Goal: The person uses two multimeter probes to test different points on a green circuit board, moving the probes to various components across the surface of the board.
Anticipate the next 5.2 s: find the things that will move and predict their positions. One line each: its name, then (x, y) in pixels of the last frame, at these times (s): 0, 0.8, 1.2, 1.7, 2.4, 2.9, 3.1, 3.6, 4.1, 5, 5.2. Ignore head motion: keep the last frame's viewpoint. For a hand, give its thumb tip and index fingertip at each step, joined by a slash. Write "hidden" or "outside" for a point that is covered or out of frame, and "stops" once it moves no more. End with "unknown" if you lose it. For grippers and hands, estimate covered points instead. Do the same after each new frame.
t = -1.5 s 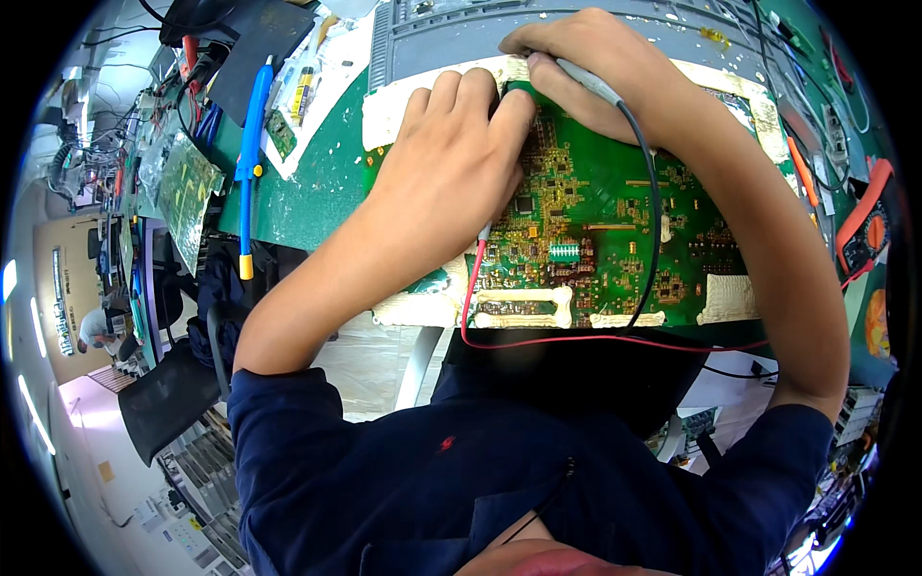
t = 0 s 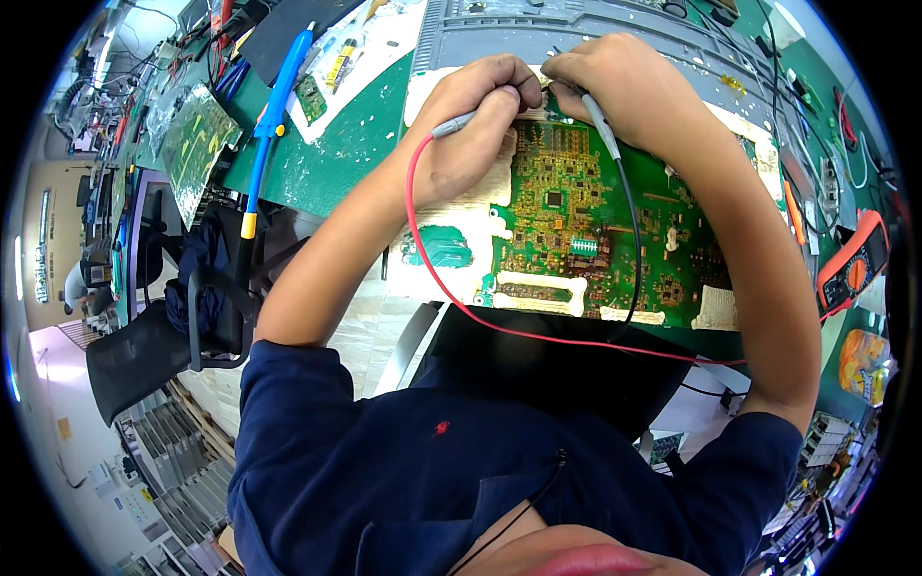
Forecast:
red and grey multimeter probe: (461, 122) (393, 10) (386, 16) (376, 26) (436, 50) (435, 71) (436, 76) (433, 84) (429, 97) (434, 87) (432, 87)
black and grey multimeter probe: (595, 114) (595, 117) (627, 112) (672, 77) (655, 69) (663, 74) (661, 75) (649, 73) (651, 74) (654, 75) (645, 76)
left hand: (513, 92)/(528, 103) outside outside/(491, 3) (453, 16)/(480, 34) (485, 60)/(502, 76) (481, 81)/(499, 90) (480, 86)/(489, 85) (477, 94)/(491, 88) (482, 94)/(495, 87) (491, 86)/(500, 88) (489, 86)/(499, 87)
right hand: (591, 90)/(564, 73) (576, 99)/(577, 95) (572, 80)/(567, 68) (578, 36)/(583, 21) (569, 64)/(580, 45) (592, 77)/(595, 80) (590, 76)/(592, 82) (581, 76)/(585, 79) (582, 78)/(587, 82) stops

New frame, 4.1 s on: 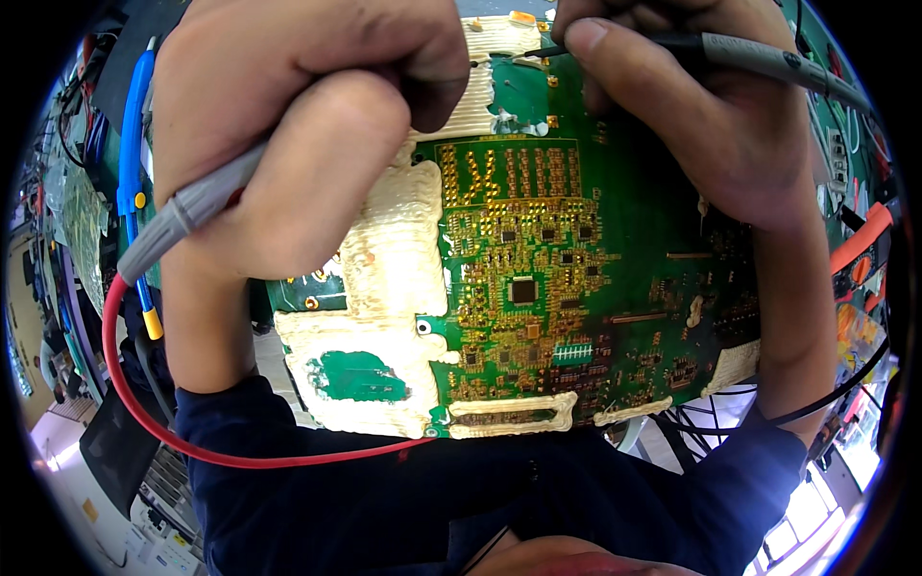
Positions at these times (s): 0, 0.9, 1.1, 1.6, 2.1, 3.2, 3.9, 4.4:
red and grey multimeter probe: (248, 166) (248, 145) (249, 137) (192, 159) (166, 147) (305, 76) (184, 49) (265, 88)
black and grey multimeter probe: (710, 49) (713, 50) (701, 52) outside (509, 20) (705, 62) (746, 57) (734, 94)
left hand: (352, 120)/(384, 84) (368, 98)/(396, 84) (366, 94)/(393, 81) (344, 89)/(342, 88) (311, 71)/(315, 86) (481, 36)/(426, 49) (440, 2)/outside (386, 123)/(383, 111)
right hand: (567, 40)/(573, 45) (567, 47)/(579, 53) (556, 49)/(572, 59) (526, 50)/(520, 49) (493, 66)/(507, 62) (552, 65)/(574, 56) (580, 23)/(584, 12) (598, 97)/(595, 94)

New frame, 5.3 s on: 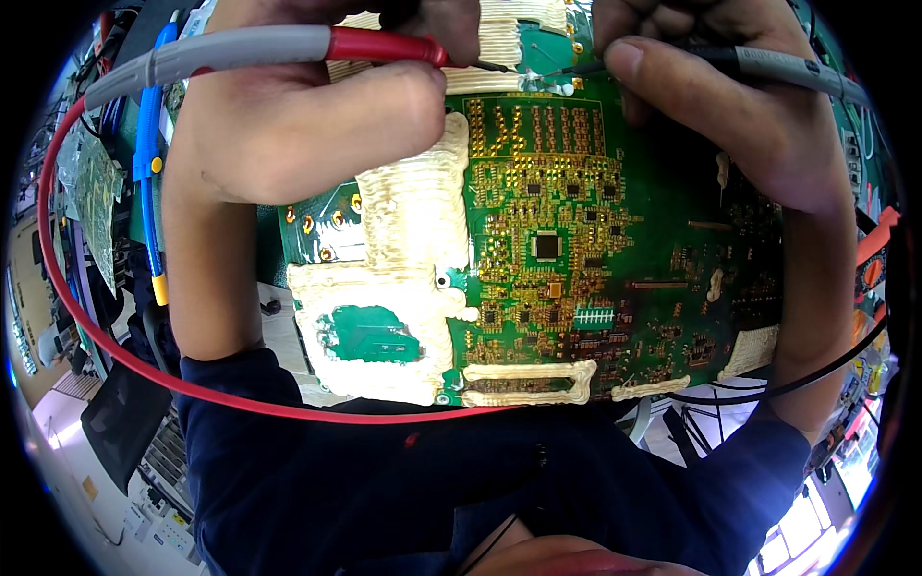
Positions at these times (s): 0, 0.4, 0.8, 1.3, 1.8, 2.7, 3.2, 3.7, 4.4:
red and grey multimeter probe: (288, 43) (295, 49) (303, 32) (311, 59) (308, 70) (270, 108) (228, 103) (230, 93) (248, 60)
black and grey multimeter probe: (740, 60) (738, 59) (737, 59) (727, 55) (732, 56) (612, 9) outside outside outside
left hand: (396, 80)/(393, 67) (402, 78)/(408, 64) (422, 78)/(414, 68) (388, 103)/(411, 64) (390, 111)/(413, 72) (386, 132)/(376, 83) (360, 118)/(361, 82) (358, 113)/(356, 78) (403, 74)/(371, 64)
right hand: (614, 61)/(612, 59) (605, 64)/(601, 58) (601, 63)/(605, 59) (595, 66)/(604, 67) (611, 61)/(609, 67) (568, 70)/(554, 60) (532, 72)/(532, 75) (513, 69)/(524, 68) (531, 54)/(541, 59)

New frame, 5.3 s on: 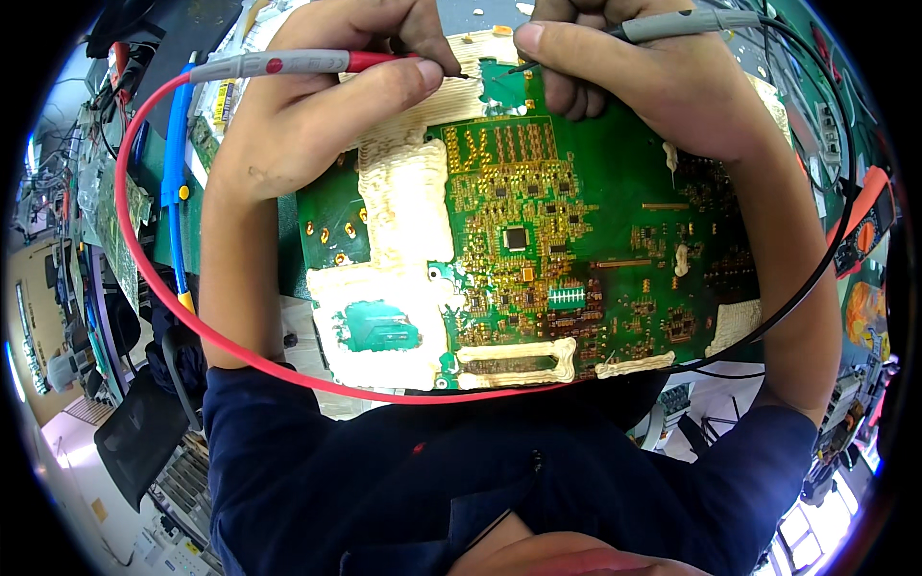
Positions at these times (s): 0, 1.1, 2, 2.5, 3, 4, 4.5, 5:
red and grey multimeter probe: (326, 60) (323, 78) (290, 85) (309, 43) (335, 54) (335, 79) (332, 78) (305, 81)
black and grey multimeter probe: (638, 29) (629, 20) (511, 15) (631, 20) (633, 22) (629, 29) (619, 35) (516, 20)
left hand: (405, 80)/(410, 69) (415, 84)/(413, 76) (398, 80)/(380, 83) (419, 35)/(405, 58) (430, 51)/(411, 60) (440, 68)/(425, 70) (437, 77)/(423, 78) (419, 70)/(394, 79)
right hand: (521, 34)/(548, 70) (504, 31)/(537, 61) (468, 64)/(481, 69) (500, 29)/(525, 60) (519, 20)/(543, 61) (502, 30)/(534, 68) (485, 39)/(518, 65) (481, 54)/(498, 55)

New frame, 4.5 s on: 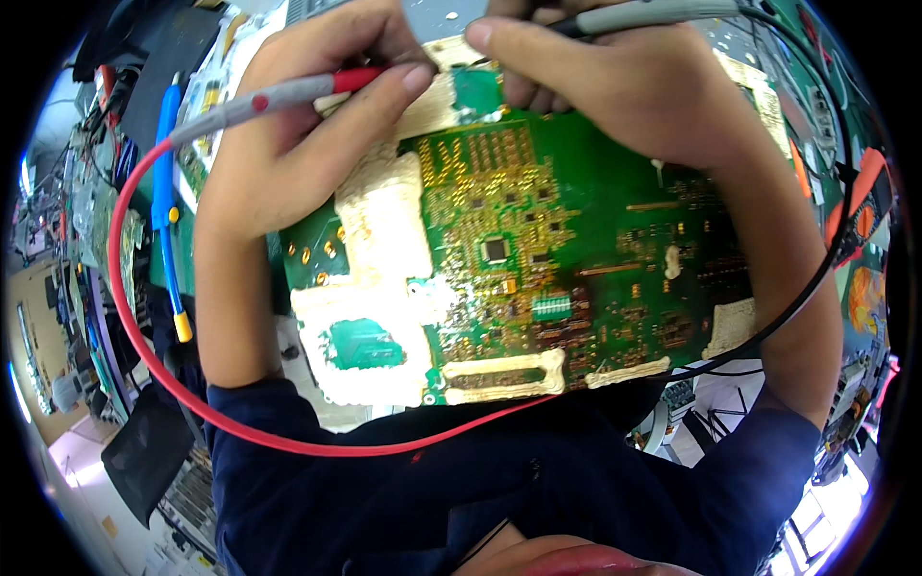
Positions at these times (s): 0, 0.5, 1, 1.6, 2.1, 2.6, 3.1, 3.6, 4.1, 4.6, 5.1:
red and grey multimeter probe: (307, 89) (280, 94) (302, 72) (302, 53) (304, 57) (318, 56) (211, 64) (282, 57) (322, 87) (375, 181) (385, 258)
black and grey multimeter probe: (598, 22) (493, 15) (600, 21) (625, 16) outside outside (556, 47) (574, 43) (595, 5) (558, 42) (541, 50)
left hand: (413, 80)/(400, 82) (395, 74)/(372, 85) (419, 63)/(395, 72) (407, 44)/(399, 40) (391, 14)/outside (385, 17)/outside outside (376, 33)/(373, 33) (403, 80)/(393, 71) (405, 124)/(423, 93) (431, 145)/(452, 93)
right hand: (456, 36)/(495, 62) (458, 53)/(477, 53) (468, 33)/(493, 38) (492, 17)/(520, 41) outside (497, 7)/outside (493, 61)/(466, 21) (489, 49)/(471, 18) outside (490, 42)/(461, 9) (481, 28)/(460, 14)

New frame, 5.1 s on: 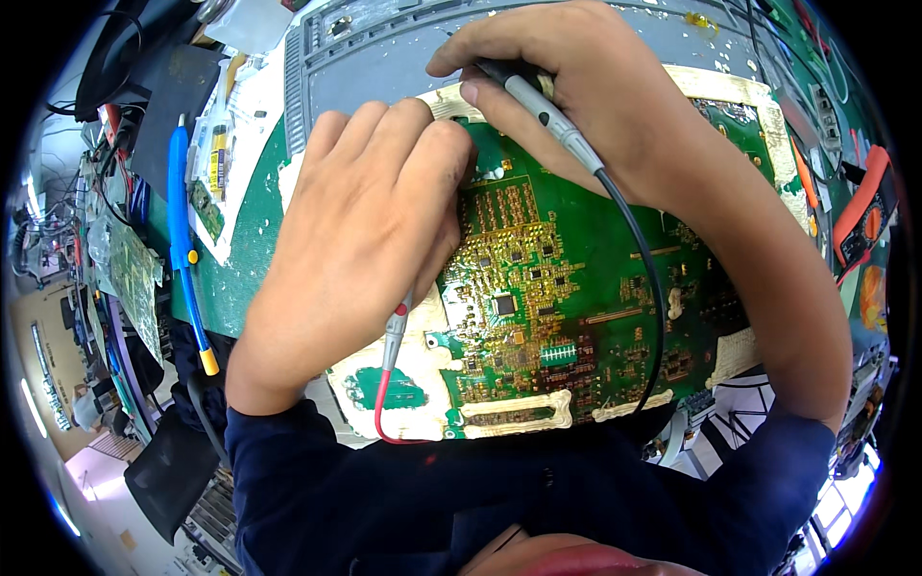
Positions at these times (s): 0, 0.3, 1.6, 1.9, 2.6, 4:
red and grey multimeter probe: (398, 320) (392, 316) (322, 181) (307, 182) (319, 186) (354, 206)
black and grey multimeter probe: (533, 102) (537, 88) (613, 33) (615, 36) (603, 47) (605, 115)
left hand: (433, 206)/(449, 156) (424, 195)/(449, 155) (369, 142)/(362, 128) (411, 137)/(402, 119) (392, 145)/(383, 128) (418, 137)/(408, 128)
right hand: (471, 86)/(450, 68) (471, 91)/(457, 78) (509, 33)/(512, 64) (516, 44)/(516, 72) (493, 56)/(505, 70) (490, 93)/(483, 85)

